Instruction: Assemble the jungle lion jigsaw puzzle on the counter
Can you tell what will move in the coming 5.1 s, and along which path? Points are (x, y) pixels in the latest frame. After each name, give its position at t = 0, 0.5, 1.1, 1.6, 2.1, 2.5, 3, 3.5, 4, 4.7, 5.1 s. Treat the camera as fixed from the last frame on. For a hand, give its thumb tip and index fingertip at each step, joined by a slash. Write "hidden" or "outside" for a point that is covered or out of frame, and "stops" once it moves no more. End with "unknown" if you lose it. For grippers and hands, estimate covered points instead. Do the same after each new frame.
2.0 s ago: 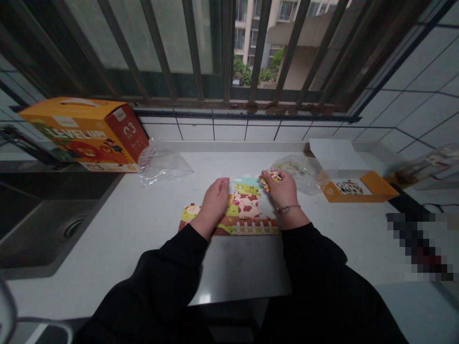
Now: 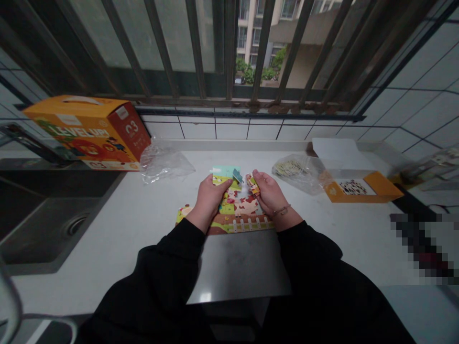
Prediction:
stack of puzzle pieces: (252, 183) (248, 185) (251, 182) (253, 183) (258, 180) (256, 181) (247, 184) (243, 188) (249, 184) (245, 191) (246, 192)
pale blue sky puzzle section: (224, 174) (224, 172) (227, 175) (230, 174) (230, 174) (230, 174) (230, 174) (233, 176) (230, 176) (235, 176) (239, 180)
left hand: (232, 180)/(227, 178) (231, 178)/(224, 178) (233, 179)/(231, 182) (242, 198)/(244, 193) (240, 194)/(241, 188) (242, 188)/(238, 188) (242, 195)/(242, 179) (232, 190)/(236, 182) (229, 179)/(222, 174) (230, 178)/(229, 175) (232, 182)/(235, 182)
right hand: (253, 170)/(252, 177) (237, 183)/(240, 182) (251, 171)/(252, 175) (254, 170)/(254, 176) (270, 165)/(266, 175) (267, 166)/(260, 177) (238, 180)/(245, 179) (232, 191)/(242, 184) (236, 183)/(244, 179) stops

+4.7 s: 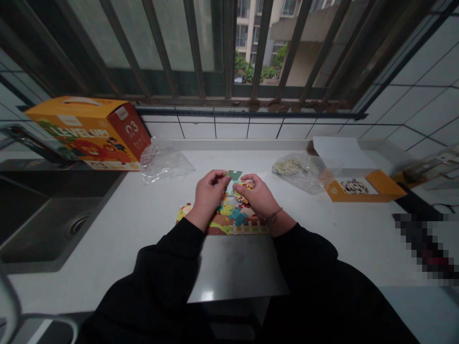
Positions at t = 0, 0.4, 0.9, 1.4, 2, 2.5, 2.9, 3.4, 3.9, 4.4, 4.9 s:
stack of puzzle pieces: (245, 190) (245, 192) (247, 189) (248, 188) (248, 189) (248, 191) (247, 189) (246, 183) (243, 182) (257, 180) (250, 186)
teal-backed puzzle piece: (238, 217) (238, 217) (238, 217) (238, 217) (238, 217) (238, 217) (238, 217) (238, 217) (238, 217) (234, 211) (233, 192)
left hand: (229, 178)/(228, 175) (231, 182)/(234, 182) (230, 180)/(231, 179) (229, 176)/(222, 175) (225, 174)/(214, 178) (224, 173)/(219, 176) (232, 178)/(231, 181) (237, 182)/(236, 180) (235, 179)/(234, 174) (237, 222)/(236, 208) (226, 193)/(229, 195)
right hand: (232, 185)/(241, 181) (233, 185)/(242, 181) (239, 181)/(244, 182) (237, 181)/(243, 180) (239, 180)/(243, 177) (240, 179)/(242, 182) (240, 179)/(242, 182) (235, 186)/(244, 178) (230, 191)/(240, 175) (249, 186)/(254, 177) (243, 183)/(245, 183)

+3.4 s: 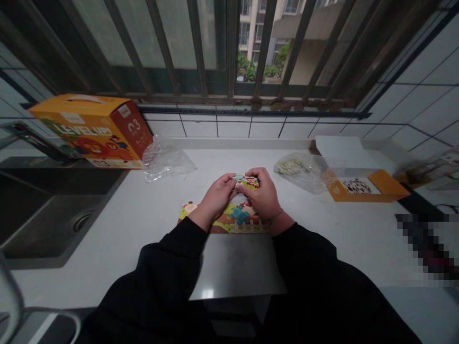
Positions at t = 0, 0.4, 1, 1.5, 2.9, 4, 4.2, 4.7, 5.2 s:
farm picture jigsaw puzzle: (227, 220) (227, 220) (227, 220) (227, 220) (227, 220) (232, 223) (231, 215) (216, 199) (218, 203)
stack of puzzle pieces: (248, 182) (245, 181) (259, 179) (253, 185) (251, 182) (259, 177) (271, 172) (264, 178) (260, 181)
teal-backed puzzle piece: (240, 215) (240, 215) (236, 209) (235, 190) hidden hidden hidden hidden hidden
left hand: (239, 181)/(238, 179) (237, 178)/(236, 173) (239, 221)/(238, 207) (228, 191)/(232, 194) (234, 190)/(233, 189) (246, 219)/(246, 197) (243, 235)/(248, 209) (230, 207)/(230, 178) (228, 183)/(222, 184)
right hand: (237, 185)/(247, 177) (232, 189)/(242, 174) (251, 185)/(256, 176) (246, 182)/(247, 182) (241, 192)/(249, 170) (247, 182)/(258, 172) (257, 172)/(271, 166) (251, 177)/(261, 172) (251, 177)/(255, 173)

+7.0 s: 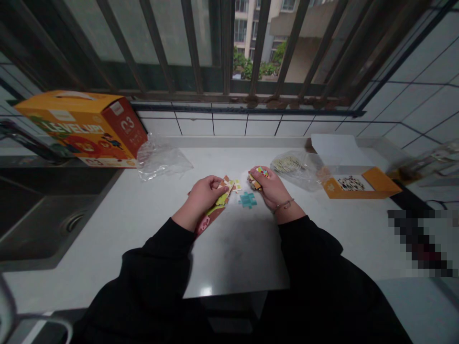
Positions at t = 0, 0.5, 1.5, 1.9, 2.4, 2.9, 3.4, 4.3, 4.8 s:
farm picture jigsaw puzzle: (215, 206) (216, 206) (189, 205) stops
stack of puzzle pieces: (257, 179) (255, 180) (258, 179) (255, 180) (247, 183) (248, 182) (252, 178) (253, 177) (250, 181)
right hand: (251, 170)/(254, 171) (245, 175)/(249, 174) (251, 169)/(257, 172) (255, 167)/(254, 173) (242, 175)/(243, 172) (244, 175)/(246, 172) (245, 173)/(253, 170) (248, 170)/(258, 169) (253, 167)/(254, 173)

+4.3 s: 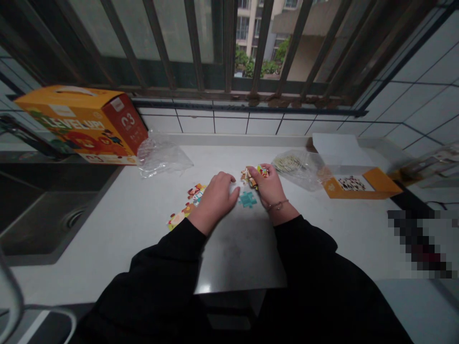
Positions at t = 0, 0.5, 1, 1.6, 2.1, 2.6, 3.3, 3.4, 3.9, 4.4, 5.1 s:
farm picture jigsaw puzzle: (189, 204) (189, 204) (189, 204) (206, 216) (227, 196) (222, 199) (227, 204) (226, 206) (226, 207) (226, 209) (230, 206)
stack of puzzle pieces: (254, 176) (251, 179) (244, 185) (250, 178) (257, 173) (249, 179) (252, 178) (252, 178) (247, 181) (254, 179) (254, 178)
left hand: (239, 191)/(237, 185) (234, 197)/(236, 195) (228, 183)/(229, 170) (208, 207)/(205, 195) (225, 176)/(217, 173) (225, 177)/(221, 175) (230, 197)/(221, 192) (227, 196)/(220, 192) (229, 184)/(226, 183) (223, 208)/(214, 195) (225, 210)/(223, 198)
right hand: (249, 169)/(259, 168) (255, 165)/(255, 171) (246, 172)/(246, 173) (237, 185)/(247, 173) (260, 162)/(261, 165) (252, 167)/(251, 170) (244, 174)/(253, 170) (245, 172)/(255, 169) (245, 171)/(249, 171) (251, 165)/(258, 168) (252, 166)/(259, 168)

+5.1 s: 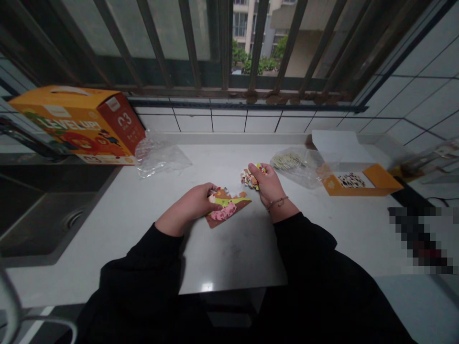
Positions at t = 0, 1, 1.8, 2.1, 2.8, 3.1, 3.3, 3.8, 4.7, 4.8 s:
farm picture jigsaw puzzle: (225, 205) (214, 185) (217, 183) hidden hidden hidden hidden hidden hidden hidden
stack of puzzle pieces: (252, 177) (247, 178) (243, 182) (239, 184) (247, 179) (240, 186) (237, 186) (243, 182) stops
yellow and pink puzzle piece: hidden hidden hidden (213, 174) (213, 174) (213, 174) (216, 176) (223, 181) (230, 178) (230, 178)
left hand: (223, 209)/(221, 197) (220, 183)/(215, 189) (219, 179)/(220, 177) (228, 188)/(228, 172) unknown
right hand: (249, 164)/(256, 167) (255, 162)/(250, 168) (249, 167)/(245, 170) (240, 170)/(243, 171) (252, 162)/(254, 167) (244, 168)/(245, 172) (241, 171)/(242, 172) (248, 164)/(249, 169) stops

